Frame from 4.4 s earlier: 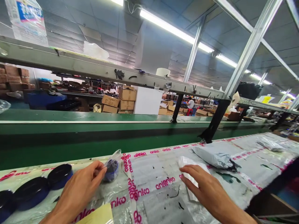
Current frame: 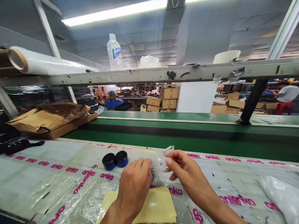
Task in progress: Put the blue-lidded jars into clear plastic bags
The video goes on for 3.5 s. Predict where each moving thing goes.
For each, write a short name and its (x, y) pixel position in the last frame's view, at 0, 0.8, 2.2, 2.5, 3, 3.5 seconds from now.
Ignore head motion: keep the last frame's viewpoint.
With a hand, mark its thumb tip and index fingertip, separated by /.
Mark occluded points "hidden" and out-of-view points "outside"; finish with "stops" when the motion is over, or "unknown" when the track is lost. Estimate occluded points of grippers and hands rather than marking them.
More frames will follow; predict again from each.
clear plastic bag: (161, 160) (146, 155) (146, 165) (145, 164) (146, 162) (151, 164)
left hand: (145, 168)/(152, 165) (134, 165)/(140, 157) (137, 177)/(139, 176) (139, 170)/(139, 172) (134, 161)/(137, 158) (143, 165)/(142, 156)
right hand: (167, 159)/(166, 158) (157, 159)/(151, 159) (154, 170)/(154, 173) (153, 169)/(154, 174) (154, 151)/(150, 149) (160, 156)/(153, 155)

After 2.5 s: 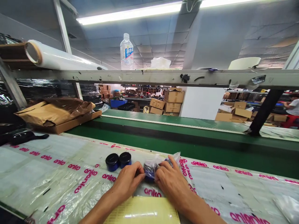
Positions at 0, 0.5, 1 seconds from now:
blue-lidded black jar: (150, 172) (151, 168) (157, 170)
clear plastic bag: (150, 168) (151, 166) (157, 169)
left hand: (143, 174)/(143, 176) (139, 164)/(142, 160) (148, 168)/(148, 159)
right hand: (158, 174)/(159, 179) (161, 155)/(156, 153) (167, 160)/(160, 160)

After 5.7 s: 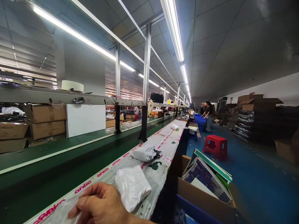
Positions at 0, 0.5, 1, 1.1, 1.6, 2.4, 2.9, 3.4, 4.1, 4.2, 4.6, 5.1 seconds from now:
clear plastic bag: (65, 210) outside outside hidden hidden hidden hidden hidden hidden hidden hidden hidden

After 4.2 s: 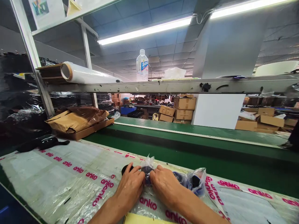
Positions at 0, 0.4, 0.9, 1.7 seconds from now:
blue-lidded black jar: (147, 175) (148, 177) (150, 174) (154, 174)
clear plastic bag: (148, 167) (147, 168) (149, 168) (155, 171)
left hand: (138, 181)/(143, 183) (144, 181)/(147, 182) (147, 191)/(147, 182) (143, 170)/(146, 167)

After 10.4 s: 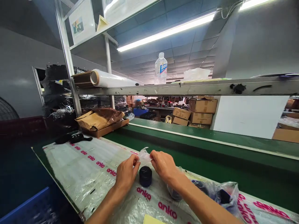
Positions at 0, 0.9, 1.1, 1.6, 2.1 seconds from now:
clear plastic bag: (144, 157) (146, 174) (146, 173) (145, 171) (149, 172)
left hand: (138, 162)/(138, 162) (133, 181)/(137, 182) (135, 185)/(138, 186) (140, 186)/(139, 182) (139, 166)/(140, 168)
right hand: (154, 160)/(151, 158) (155, 177)/(155, 178) (156, 182)/(155, 184) (153, 178)/(154, 181) (160, 160)/(157, 160)

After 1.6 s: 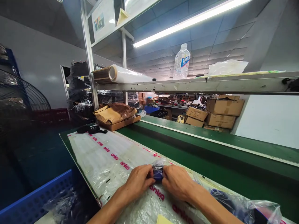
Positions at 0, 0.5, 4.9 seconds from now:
left hand: (152, 183)/(152, 180) (152, 164)/(154, 165) unknown
right hand: (167, 178)/(167, 180) (175, 160)/(172, 160) outside/(286, 209)

